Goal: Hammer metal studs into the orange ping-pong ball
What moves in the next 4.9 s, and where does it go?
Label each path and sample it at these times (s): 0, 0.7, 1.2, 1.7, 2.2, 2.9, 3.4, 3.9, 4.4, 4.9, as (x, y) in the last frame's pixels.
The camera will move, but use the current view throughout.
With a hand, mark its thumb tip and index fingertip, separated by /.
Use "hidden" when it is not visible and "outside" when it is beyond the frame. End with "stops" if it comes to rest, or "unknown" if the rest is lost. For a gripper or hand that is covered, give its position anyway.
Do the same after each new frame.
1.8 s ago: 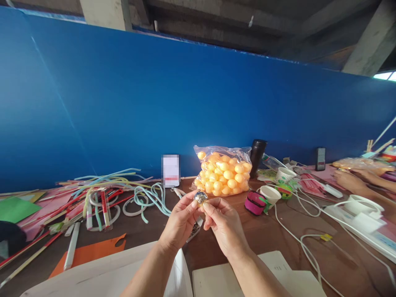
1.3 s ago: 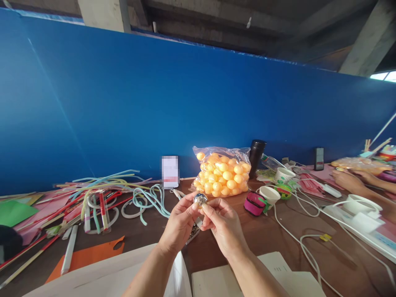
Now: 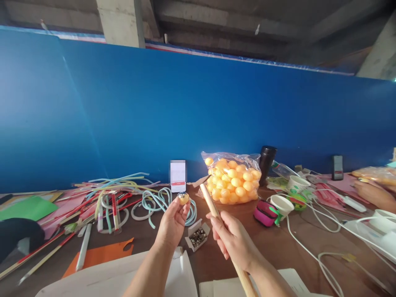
small wooden-handled hammer: (222, 229) (213, 234) (213, 233) (215, 232) (214, 234) (214, 233) (215, 234) (217, 231) (215, 234) (212, 236)
right hand: (213, 215)/(209, 224) (204, 227)/(203, 235) (206, 227)/(204, 235) (206, 226)/(204, 233) (206, 226)/(205, 237) (205, 227)/(206, 237) (206, 227)/(206, 237) (208, 223)/(205, 229) (206, 227)/(203, 234) (203, 230)/(202, 238)

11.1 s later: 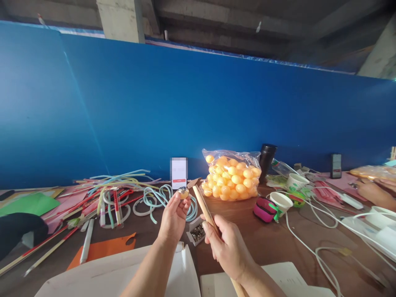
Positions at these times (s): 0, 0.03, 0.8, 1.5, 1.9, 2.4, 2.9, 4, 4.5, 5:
right hand: (205, 223)/(202, 227) (205, 223)/(202, 227) (203, 225)/(199, 229) (203, 227)/(201, 231) (203, 227)/(202, 235) (203, 226)/(200, 230) (204, 225)/(201, 226) (203, 225)/(202, 232) stops

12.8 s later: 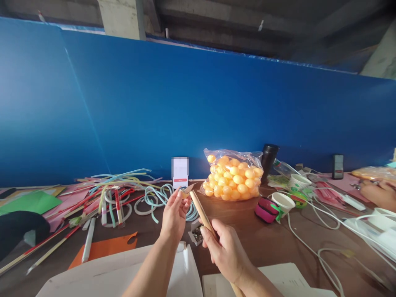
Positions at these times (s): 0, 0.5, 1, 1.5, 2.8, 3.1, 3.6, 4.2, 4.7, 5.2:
right hand: (204, 227)/(200, 231) (204, 226)/(200, 226) (204, 226)/(200, 222) (204, 226)/(199, 224) stops

